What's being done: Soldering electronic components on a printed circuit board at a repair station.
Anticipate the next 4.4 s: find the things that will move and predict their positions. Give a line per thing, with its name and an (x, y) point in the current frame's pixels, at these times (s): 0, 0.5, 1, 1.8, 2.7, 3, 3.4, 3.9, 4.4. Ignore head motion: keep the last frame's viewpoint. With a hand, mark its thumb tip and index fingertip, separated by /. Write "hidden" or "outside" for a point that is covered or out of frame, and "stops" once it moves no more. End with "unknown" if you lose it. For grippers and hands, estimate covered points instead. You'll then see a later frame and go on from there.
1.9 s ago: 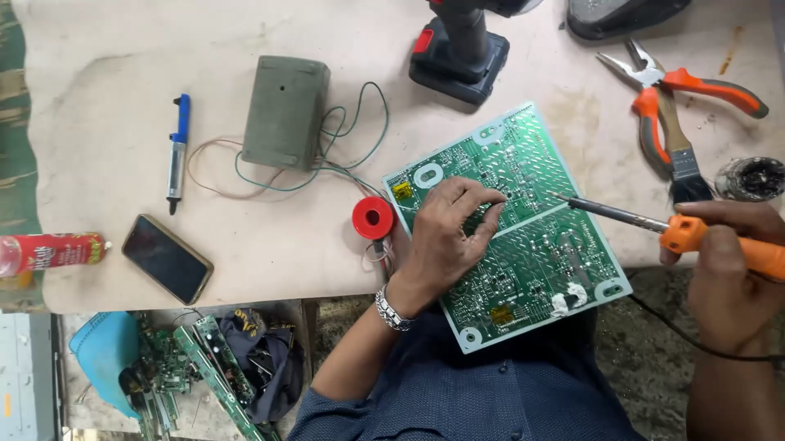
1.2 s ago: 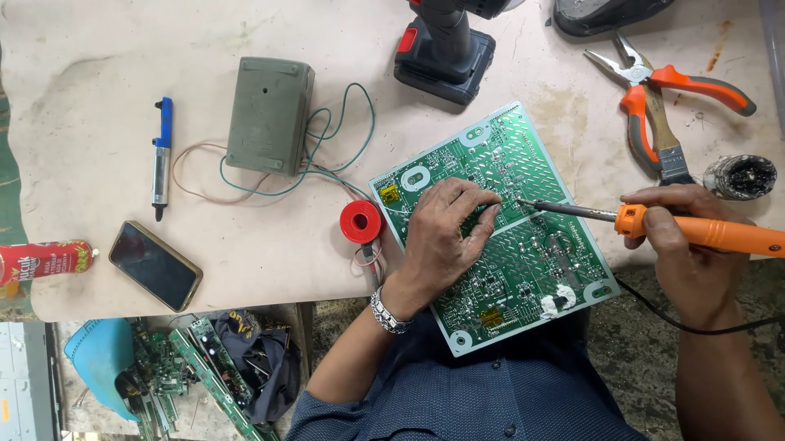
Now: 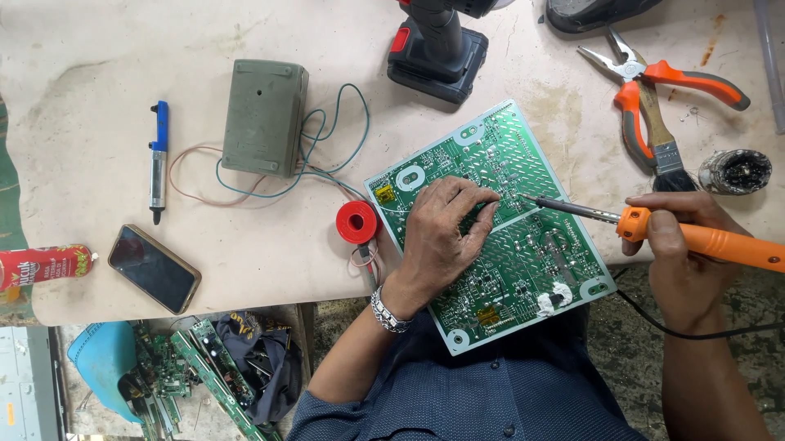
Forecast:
orange soldering iron: (640, 225) (635, 227) (687, 255) (637, 220) (605, 226) (603, 226) (604, 225) (628, 231) (627, 233)
left hand: (493, 205)/(494, 197) (494, 203)/(495, 197) (463, 206)/(463, 195) (481, 181)/(479, 171) (483, 181)/(482, 177) (483, 181)/(482, 177) (482, 181)/(482, 177) (487, 180)/(487, 175) (503, 182)/(501, 179)
right hand: (659, 212)/(637, 208) (654, 213)/(633, 211) (715, 259)/(705, 239) (655, 217)/(644, 194) (621, 214)/(605, 207) (619, 213)/(604, 206) (619, 214)/(603, 208) (649, 226)/(632, 210) (647, 222)/(628, 215)

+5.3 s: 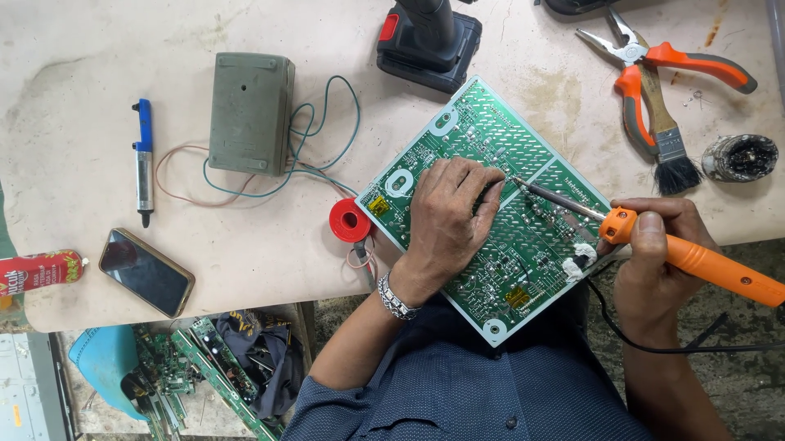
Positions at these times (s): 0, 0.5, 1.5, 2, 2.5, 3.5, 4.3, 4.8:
orange soldering iron: (626, 229) (627, 229) (626, 227) (625, 226) (661, 242) (687, 249) (661, 229) (662, 224)
left hand: (501, 181)/(499, 177) (498, 180)/(497, 171) (498, 186)/(498, 176) (493, 186)/(490, 175) (426, 177)/(424, 169) (517, 211)/(516, 204) (521, 202)/(518, 199) (521, 203)/(519, 199)
right hand: (647, 217)/(624, 212) (649, 217)/(625, 211) (648, 213)/(625, 210) (647, 213)/(626, 209) (694, 242)/(659, 221) (711, 252)/(697, 226) (679, 222)/(663, 210) (678, 215)/(663, 203)

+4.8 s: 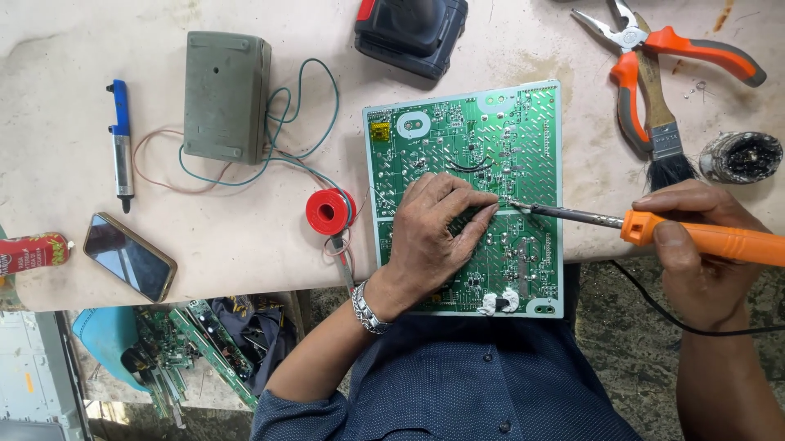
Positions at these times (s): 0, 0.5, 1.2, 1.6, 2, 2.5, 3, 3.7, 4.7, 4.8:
orange soldering iron: (645, 229) (645, 230) (643, 229) (645, 221) (646, 218) (647, 219) (657, 228) (646, 248) (630, 264) (630, 265)
right hand: (662, 221)/(648, 207) (663, 222)/(647, 210) (662, 219)/(646, 206) (662, 209)/(650, 202) (663, 207)/(654, 200) (662, 207)/(651, 201) (678, 219)/(663, 209) (670, 234)/(653, 226) (652, 257)/(647, 245) (652, 256)/(646, 245)

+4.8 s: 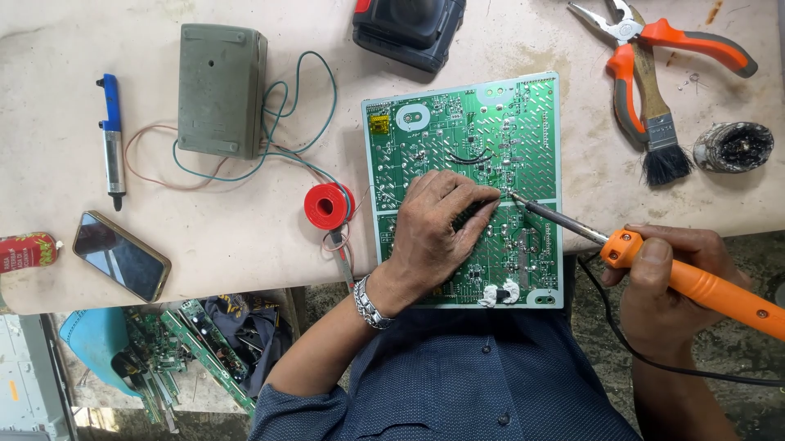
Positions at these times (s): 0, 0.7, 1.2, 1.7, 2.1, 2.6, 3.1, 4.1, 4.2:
orange soldering iron: (628, 252) (629, 252) (627, 255) (662, 241) (640, 235) (639, 228) (641, 221) (697, 245) (688, 248)
left hand: (495, 201)/(495, 195) (498, 202)/(498, 195) (498, 202)/(498, 195) (493, 207)/(494, 197) (494, 205)/(493, 198) (496, 206)/(494, 196) (499, 206)/(498, 197) (429, 203)/(433, 185) (427, 209)/(431, 193)
right hand: (649, 242)/(643, 233) (653, 238)/(643, 234) (653, 239)/(643, 238) (678, 234)/(670, 217) (654, 223)/(646, 215) (654, 220)/(644, 210) (656, 212)/(644, 204) (725, 238)/(708, 225) (715, 245)/(706, 230)

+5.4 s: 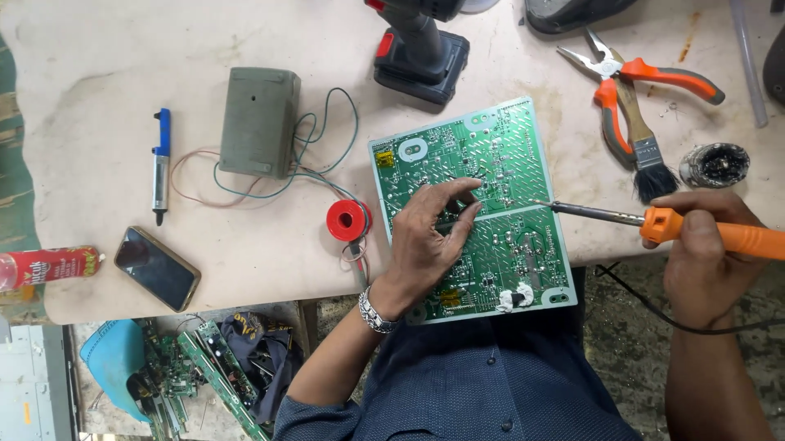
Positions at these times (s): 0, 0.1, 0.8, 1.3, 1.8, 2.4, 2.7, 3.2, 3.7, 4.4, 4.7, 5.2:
orange soldering iron: (667, 227) (661, 227) (631, 215) (629, 214) (674, 229) (635, 259) (681, 184) (660, 103) (656, 273) (630, 247) (611, 262) (592, 263)
green printed circuit board: (472, 214) (472, 214) (472, 214) (472, 214) (472, 214) (481, 211) (508, 224) (512, 223) (520, 222) (528, 205) (532, 198) (532, 198)
left hand: (479, 207)/(477, 181) (485, 209)/(483, 185) (488, 207)/(490, 189) (490, 208)/(492, 189) (480, 207)/(480, 185) (399, 141)/(405, 129) (401, 198)/(403, 176) (412, 260)/(407, 230) (421, 270)/(420, 246) (454, 207)/(449, 186) (475, 199)/(476, 175) (473, 205)/(479, 185)
right hand: (692, 215)/(668, 207) (683, 215)/(661, 210) (649, 199)/(628, 202) (646, 199)/(629, 199) (700, 217)/(677, 208) (670, 273)/(646, 244) (710, 188)/(690, 172) (686, 99)/(675, 84) (681, 285)/(677, 265) (634, 255)/(643, 227) (630, 262)/(625, 241) (609, 258)/(595, 242)

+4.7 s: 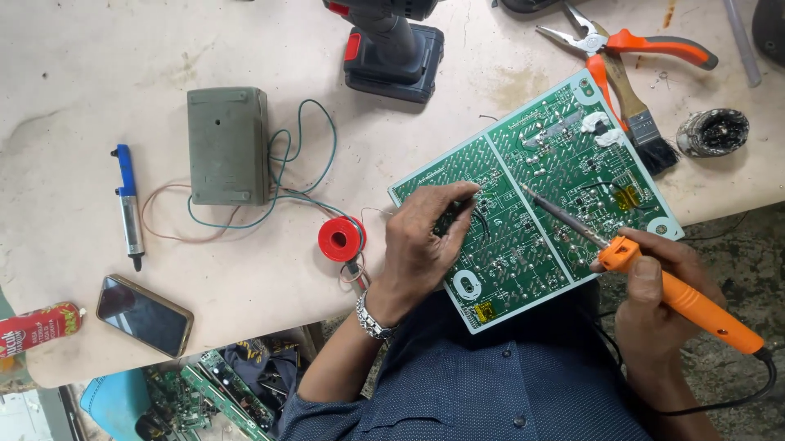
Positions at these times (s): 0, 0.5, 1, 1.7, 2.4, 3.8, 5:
orange soldering iron: (624, 257) (605, 261) (599, 260) (598, 258) (603, 257) (600, 254) (567, 229)
left hand: (473, 209)/(472, 186) (472, 216)/(477, 197) (473, 214)/(478, 194) (463, 209)/(465, 192) (471, 214)/(476, 196) (472, 213)/(476, 197) (446, 192)/(447, 172)
right hand: (645, 257)/(635, 233) (622, 255)/(604, 237) (617, 256)/(600, 236) (619, 252)/(604, 239) (620, 248)/(602, 239) (617, 245)/(597, 238) (571, 221)/(564, 204)

